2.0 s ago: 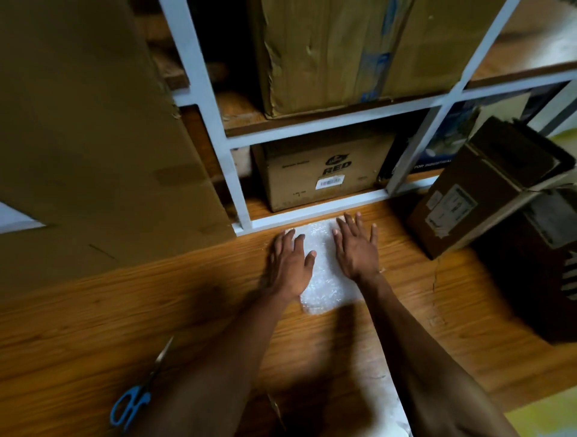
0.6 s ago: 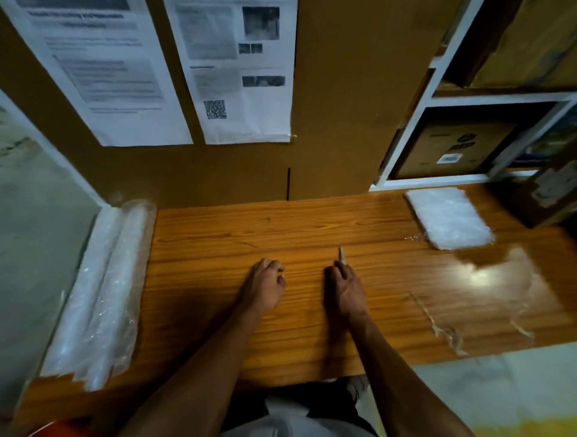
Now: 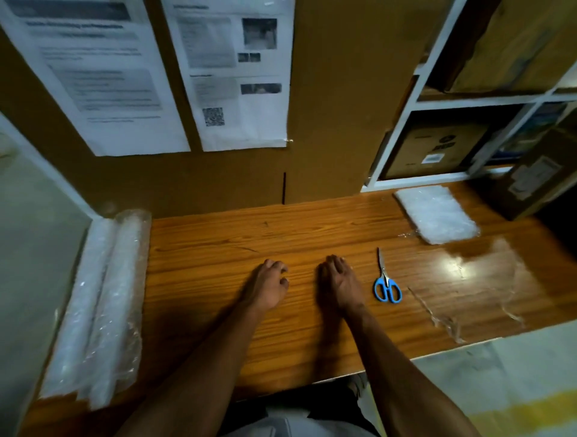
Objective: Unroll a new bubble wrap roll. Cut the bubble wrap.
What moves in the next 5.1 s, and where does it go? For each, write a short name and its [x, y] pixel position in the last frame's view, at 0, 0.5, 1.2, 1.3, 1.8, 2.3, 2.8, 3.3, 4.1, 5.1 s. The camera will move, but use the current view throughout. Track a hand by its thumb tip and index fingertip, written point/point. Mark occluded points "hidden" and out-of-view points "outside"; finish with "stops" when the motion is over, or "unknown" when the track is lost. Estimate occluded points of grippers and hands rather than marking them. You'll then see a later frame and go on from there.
blue-handled scissors: [385, 280] [385, 280] [385, 280] [385, 280] [385, 280] [385, 280] [385, 280] [385, 280] [385, 280] [350, 279]
bubble wrap roll: [117, 306] [112, 300] [166, 281] [183, 277] [242, 283] [242, 282] [246, 285] [244, 281] [241, 269] [239, 277]
left hand: [286, 277]/[287, 269] [174, 280]/[165, 268] [182, 288]/[165, 270] [199, 283]/[184, 267] [239, 262]/[227, 253] [258, 264]/[271, 268] [247, 291]/[245, 262] [254, 277]/[246, 248] [288, 296]/[281, 271] [333, 297]/[337, 297]
right hand: [324, 284]/[327, 272] [231, 279]/[232, 267] [227, 270]/[231, 265] [226, 260]/[234, 258] [271, 269]/[272, 261] [270, 238]/[289, 248] [315, 267]/[323, 262] [299, 280]/[307, 262] [341, 295]/[339, 268] [338, 293]/[351, 273]

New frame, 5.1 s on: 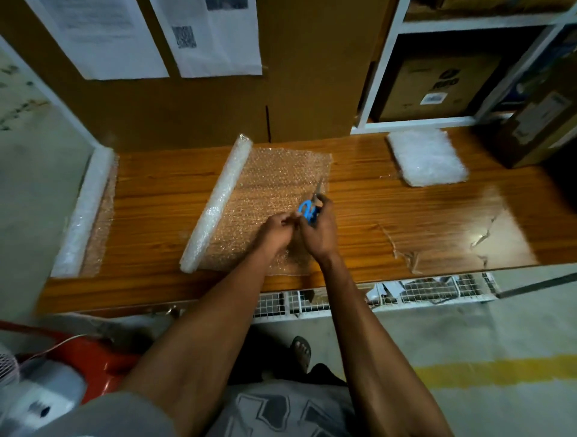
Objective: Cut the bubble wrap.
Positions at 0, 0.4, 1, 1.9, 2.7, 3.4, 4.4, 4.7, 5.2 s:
blue-handled scissors: [311, 205] [272, 217] [239, 232] [223, 290] [238, 295] [251, 286] [259, 270] [259, 265] [264, 265]
left hand: [296, 222]/[300, 223] [270, 236]/[279, 230] [248, 248]/[248, 245] [218, 304]/[231, 305] [238, 300]/[245, 305] [254, 305]/[252, 302] [264, 283]/[265, 283] [262, 277]/[265, 276] [264, 278]/[266, 277]
right hand: [295, 215]/[315, 201] [267, 236]/[280, 206] [254, 246]/[256, 245] [258, 270]/[259, 265] [269, 269]/[266, 273] [269, 274]/[270, 275] [273, 271]/[272, 282] [279, 249]/[278, 262] [285, 243]/[293, 221]

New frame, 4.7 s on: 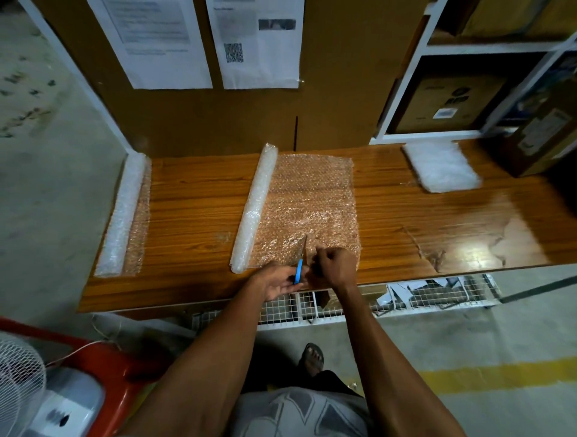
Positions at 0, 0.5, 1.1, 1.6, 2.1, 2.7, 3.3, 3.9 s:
blue-handled scissors: [300, 263] [304, 263] [313, 253] [315, 246] [315, 251] [322, 241] [320, 238] [324, 235]
left hand: [305, 273]/[307, 273] [307, 275]/[307, 275] [315, 259]/[321, 260] [318, 243]/[319, 251] [321, 263]/[319, 261] [329, 243]/[327, 252] [330, 247]/[324, 250] [331, 243]/[330, 246]
right hand: [319, 247]/[317, 260] [321, 243]/[326, 223] [320, 245]/[323, 228] [322, 238]/[323, 219] [324, 239]/[328, 220] [325, 241]/[329, 218] [329, 232]/[333, 218] [329, 233]/[331, 213]

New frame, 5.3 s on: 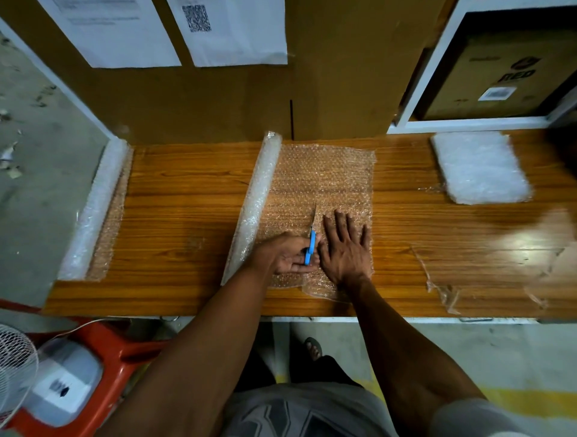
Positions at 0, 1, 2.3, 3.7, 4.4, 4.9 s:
blue-handled scissors: [312, 239] [312, 235] [316, 209] [316, 207] [316, 195] [320, 184]
left hand: [319, 243]/[320, 248] [314, 239]/[317, 243] [323, 207]/[323, 221] [325, 206]/[324, 218] [319, 202]/[324, 203] [325, 185]/[327, 193]
right hand: [323, 240]/[330, 216] [325, 237]/[331, 214] [325, 237]/[331, 214] [333, 204]/[339, 184] stops

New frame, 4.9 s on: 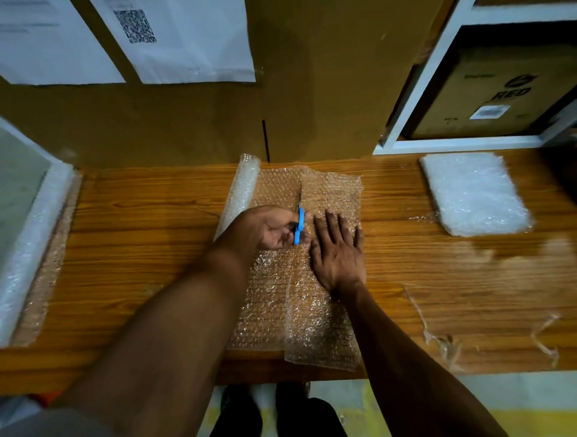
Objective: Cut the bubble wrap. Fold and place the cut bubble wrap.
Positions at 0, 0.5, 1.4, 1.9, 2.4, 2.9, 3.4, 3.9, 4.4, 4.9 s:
blue-handled scissors: [299, 218] [296, 209] [300, 195] [298, 189] [278, 213] [267, 238] [261, 253] stops
cut bubble wrap sheet: hidden hidden [324, 268] [324, 268] [323, 269] [332, 278] [331, 282] [329, 283] [324, 285] [324, 284]
left hand: [304, 219]/[307, 229] [303, 215]/[304, 218] [311, 192]/[308, 208] [299, 201]/[305, 203] [281, 230]/[260, 221] [245, 223]/[241, 217] [307, 263]/[297, 259] [303, 257]/[301, 256] [308, 262]/[310, 241] [297, 249]/[304, 222]
right hand: [316, 241]/[322, 216] [316, 240]/[321, 214] [316, 239]/[321, 216] [316, 240]/[321, 216] [317, 240]/[321, 216] [320, 250]/[324, 225] [353, 260]/[371, 257] [361, 260]/[373, 259] [354, 268]/[363, 268] [365, 254]/[374, 238]

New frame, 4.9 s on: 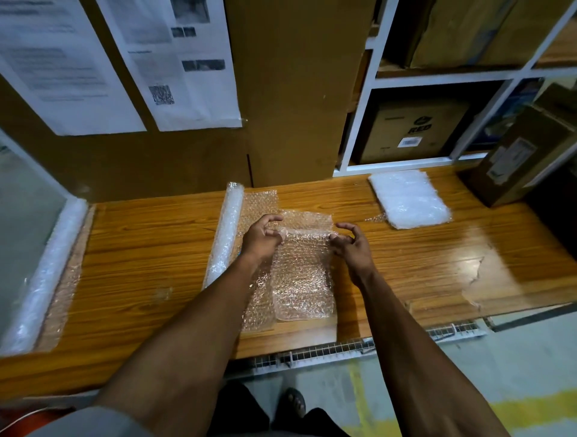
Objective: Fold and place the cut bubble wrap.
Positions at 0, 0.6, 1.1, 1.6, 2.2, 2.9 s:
cut bubble wrap sheet: [303, 266] [303, 231] [319, 215] [368, 223] [410, 195] [405, 196]
left hand: [280, 241]/[284, 220] [286, 206]/[287, 203] [299, 184]/[300, 196] [351, 177]/[354, 181] [379, 165]/[380, 170] [380, 169]/[383, 169]
right hand: [331, 240]/[336, 229] [339, 205]/[339, 198] [361, 189]/[357, 198] [390, 199]/[396, 203] [431, 168]/[430, 172] [431, 169]/[427, 167]

